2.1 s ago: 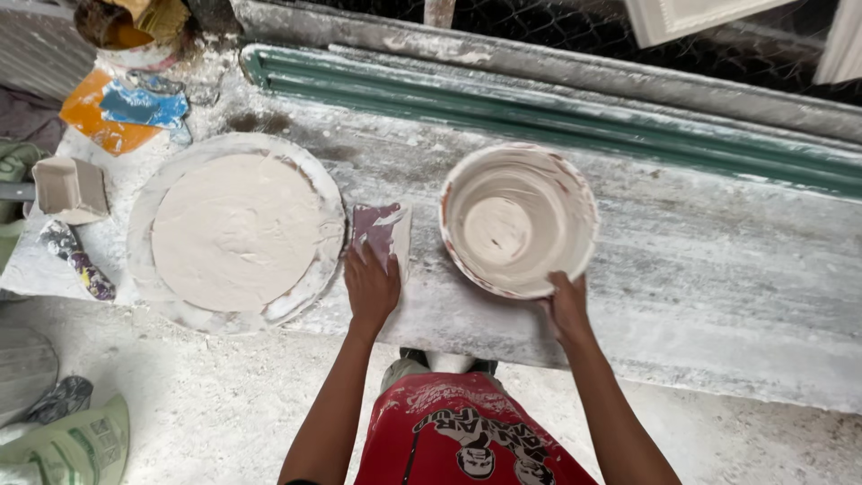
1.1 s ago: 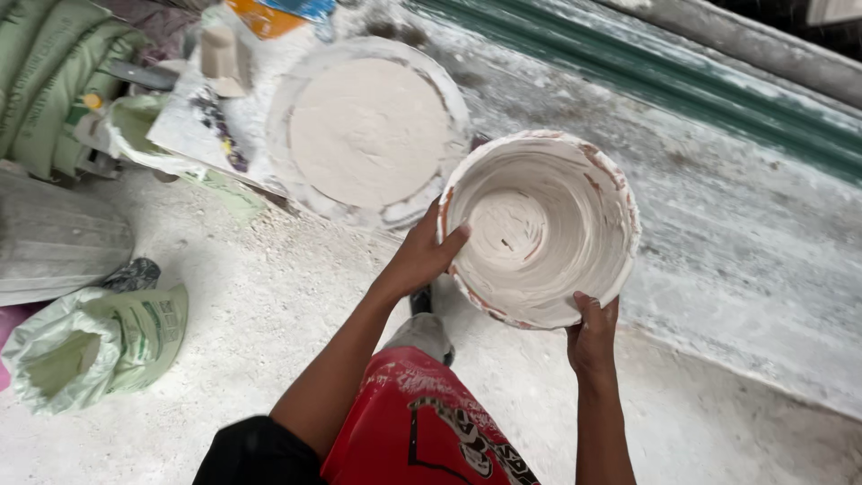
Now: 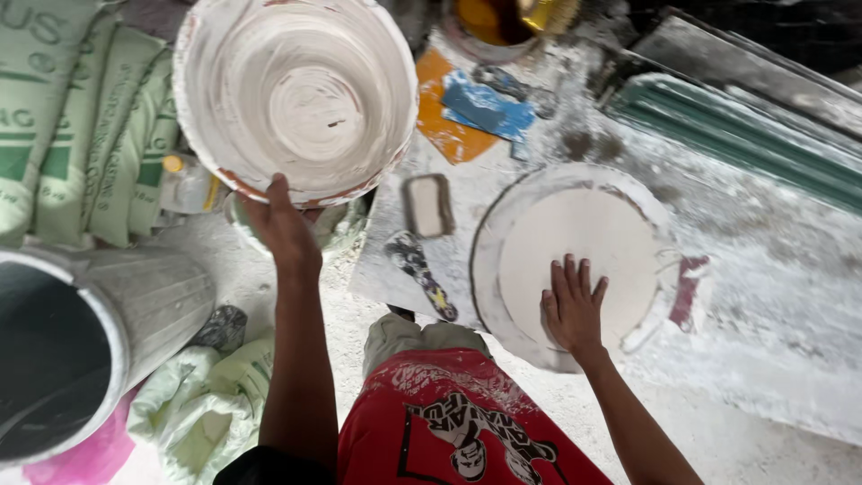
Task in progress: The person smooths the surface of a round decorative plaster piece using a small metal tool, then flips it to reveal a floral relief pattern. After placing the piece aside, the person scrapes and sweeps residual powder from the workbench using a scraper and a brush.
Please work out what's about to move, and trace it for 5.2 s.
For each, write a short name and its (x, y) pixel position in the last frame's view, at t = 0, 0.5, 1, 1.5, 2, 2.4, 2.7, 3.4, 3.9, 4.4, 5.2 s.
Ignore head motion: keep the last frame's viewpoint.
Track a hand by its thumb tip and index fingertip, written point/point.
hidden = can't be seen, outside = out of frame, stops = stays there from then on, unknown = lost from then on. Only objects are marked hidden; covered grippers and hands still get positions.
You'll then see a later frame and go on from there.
plaster-coated mixing bucket: (296, 97) (331, 118) (337, 117) (359, 90) (346, 88) stops
small square plastic cup: (428, 205) (429, 214) (337, 133) (349, 108) (349, 108) (349, 108) (349, 108) (349, 108) (349, 108) hidden hidden
putty knife with purple and yellow handle: (420, 273) (420, 273) (420, 273) (420, 273) (420, 273) (406, 283) (361, 235) (326, 246) (363, 251) (482, 268) (502, 248)
round mold filled with plaster: (576, 267) (568, 269) (568, 269) (568, 269) (577, 288) (576, 284) (565, 282) (567, 290) (573, 283) stops
left hand: (278, 180)/(237, 174) (321, 176)/(290, 172) (318, 187)/(281, 168) (344, 126)/(321, 124) (378, 227)/(378, 230) (436, 316)/(424, 297) (346, 233)/(345, 214) (325, 232)/(316, 226) (364, 258)/(354, 252) (442, 294)/(463, 254) (468, 271)/(484, 241)
right hand: (546, 289)/(556, 259) (428, 246)/(468, 199) (332, 166)/(355, 103) (533, 299)/(549, 271) (514, 319)/(540, 294) (509, 306)/(526, 276) (537, 274)/(547, 242) (525, 268)/(528, 233) (532, 254)/(549, 220) (555, 274)/(578, 243) (523, 256)/(537, 224)

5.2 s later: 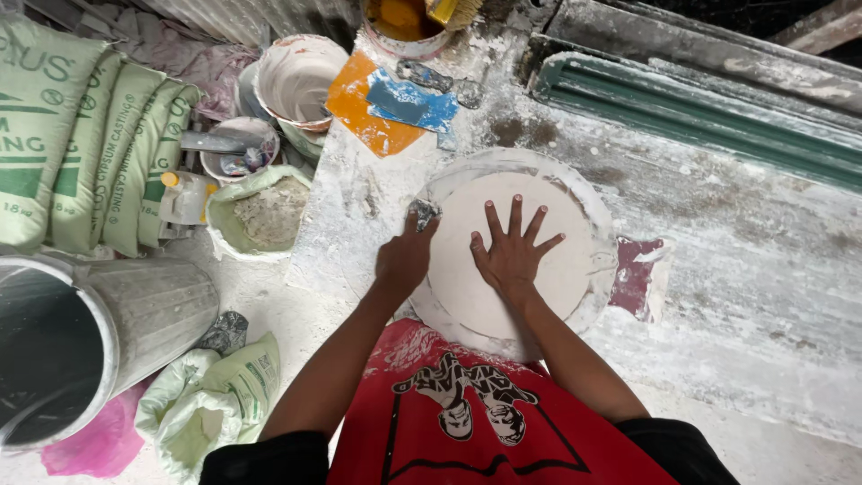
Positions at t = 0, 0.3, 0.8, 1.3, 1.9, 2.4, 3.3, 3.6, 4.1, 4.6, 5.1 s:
putty knife with purple and yellow handle: (422, 218) (402, 265) (407, 238) (398, 274) (430, 221) (403, 258) (418, 270) (422, 245) (406, 278) (405, 225) (407, 199)
left hand: (417, 251)/(433, 222) (396, 302)/(416, 267) (404, 285)/(420, 249) (393, 290)/(414, 257) (420, 262)/(438, 237) (405, 268)/(422, 242) (408, 289)/(430, 255) (417, 270)/(434, 241) (407, 295)/(419, 255) (403, 263)/(418, 232) (400, 238)/(416, 217)
right hand: (474, 236)/(489, 205) (472, 241)/(484, 209) (469, 239)/(487, 206) (468, 249)/(479, 212) (473, 255)/(473, 218) (473, 259)/(470, 222) (481, 249)/(485, 216) (479, 253)/(482, 216) (477, 257)/(479, 222) (472, 258)/(472, 222) (470, 259)/(469, 223)

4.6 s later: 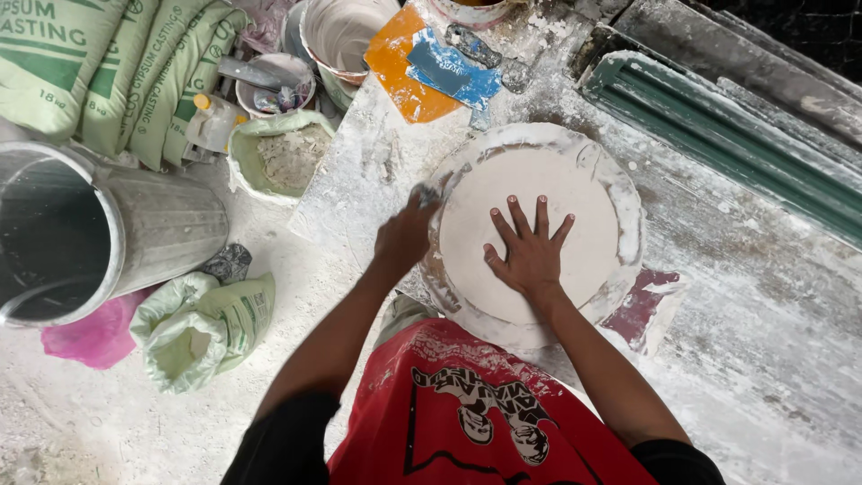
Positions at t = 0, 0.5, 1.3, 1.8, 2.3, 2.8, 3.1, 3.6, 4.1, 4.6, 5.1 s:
putty knife with purple and yellow handle: (426, 198) (432, 172) (484, 168) (440, 194) (456, 165) (453, 213) (449, 219) (455, 210) (469, 199) (496, 189) (475, 203)
round mold filled with plaster: (531, 234) (526, 233) (536, 244) (539, 246) (538, 240) (540, 284) (536, 282) (541, 263) (545, 260) (550, 261) (562, 263)
left hand: (415, 236)/(437, 208) (418, 210)/(440, 193) (457, 203)/(486, 190) (421, 214)/(451, 199) (462, 184)/(465, 150) (453, 238)/(466, 202) (419, 254)/(454, 230) (447, 222)/(474, 207) (448, 218)/(483, 199) (459, 219)/(491, 206) (454, 224)/(484, 209)
right hand: (486, 248)/(495, 210) (484, 248)/(491, 211) (495, 258)/(500, 222) (514, 249)/(522, 220) (604, 304)/(618, 326) (609, 342)/(601, 363) (620, 334)/(617, 343) (629, 305)/(629, 317) (643, 277)/(645, 289) (648, 280)/(661, 291) (560, 160)/(559, 143)

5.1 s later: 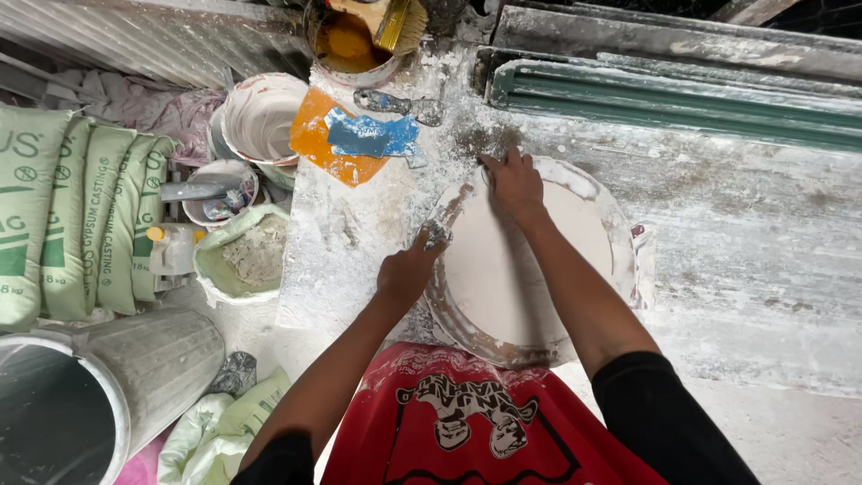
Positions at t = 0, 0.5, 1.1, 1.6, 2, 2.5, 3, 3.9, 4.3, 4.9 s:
putty knife with purple and yellow handle: (434, 237) (432, 243) (435, 246) (459, 219) (474, 203) (469, 201) (488, 192) (435, 219) (459, 193) (423, 255)
round mold filled with plaster: (531, 260) (533, 262) (529, 268) (524, 275) (519, 276) (519, 276) (520, 275) (522, 271) (519, 272) (525, 267)
left hand: (422, 263)/(444, 240) (420, 270)/(440, 247) (419, 279)/(442, 250) (436, 254)/(461, 229) (447, 234)/(473, 211) (453, 224)/(478, 206) (460, 217)/(487, 197) (417, 252)/(442, 230) (446, 220)/(463, 200) (415, 295)/(432, 259)
right hand: (491, 173)/(484, 158) (494, 179)/(480, 176) (506, 217)/(523, 224) (498, 226)/(514, 230) (497, 228)/(512, 232) (496, 228)/(512, 233) (496, 227)/(511, 230) (496, 225)/(512, 229) (498, 222)/(514, 226) (497, 218)/(513, 224)

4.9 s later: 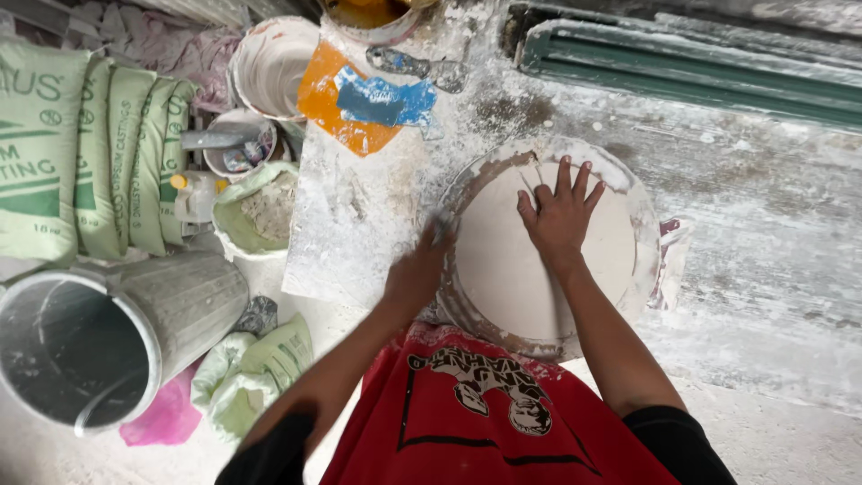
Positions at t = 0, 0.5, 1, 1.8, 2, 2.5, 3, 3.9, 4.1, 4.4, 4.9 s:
putty knife with purple and yellow handle: (439, 229) (431, 268) (419, 287) (441, 200) (452, 193) (454, 204) (467, 204) (460, 209) (477, 197) (490, 184) (499, 161)
round mold filled with plaster: (545, 248) (546, 240) (541, 239) (550, 251) (559, 257) (564, 257) (568, 256) stops
left hand: (427, 270)/(448, 233) (421, 307)/(435, 266) (427, 287)/(424, 267) (441, 206)/(457, 186) (444, 205)/(465, 186) (436, 220)/(468, 196) (450, 236)/(472, 219) (451, 222)/(480, 204) (459, 232)/(478, 213) (479, 213)/(500, 193) (483, 190)/(506, 177)
right hand: (521, 194)/(538, 200) (522, 187)/(540, 195) (523, 186)/(541, 196) (522, 206)/(539, 204) (512, 227)/(529, 217) (510, 251)/(520, 241) (497, 245)/(509, 230) (497, 258)/(509, 238) (497, 261)/(508, 240) stops

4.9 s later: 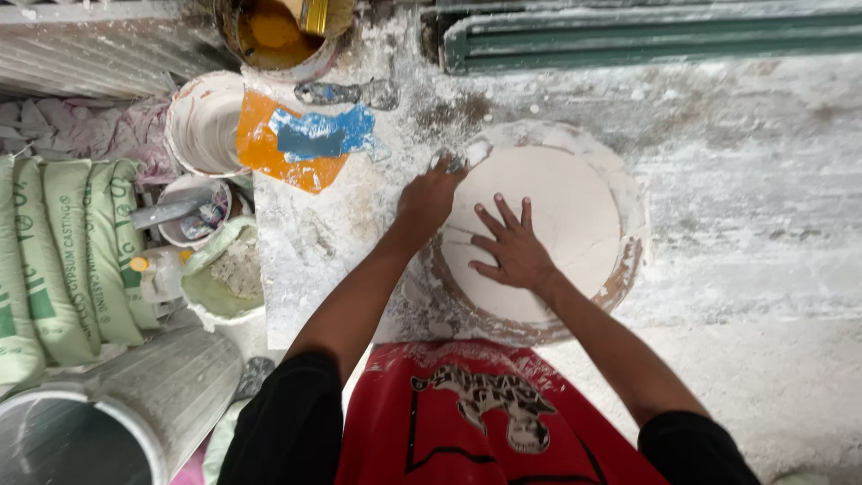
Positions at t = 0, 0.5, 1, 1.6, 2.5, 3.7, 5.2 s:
putty knife with purple and yellow handle: (447, 163) (399, 250) (405, 212) (403, 263) (404, 226) (422, 263) (425, 222)
left hand: (439, 195)/(458, 177) (411, 253)/(412, 229) (415, 219)/(418, 199) (408, 275)/(412, 251) (414, 227)/(418, 207) (413, 300)/(435, 266) (421, 246)/(434, 220)
right hand: (472, 266)/(475, 243) (475, 270)/(474, 246) (486, 273)/(483, 253) (478, 252)/(494, 237) (478, 260)/(478, 229) (566, 147)/(589, 122) (563, 150)/(590, 122)

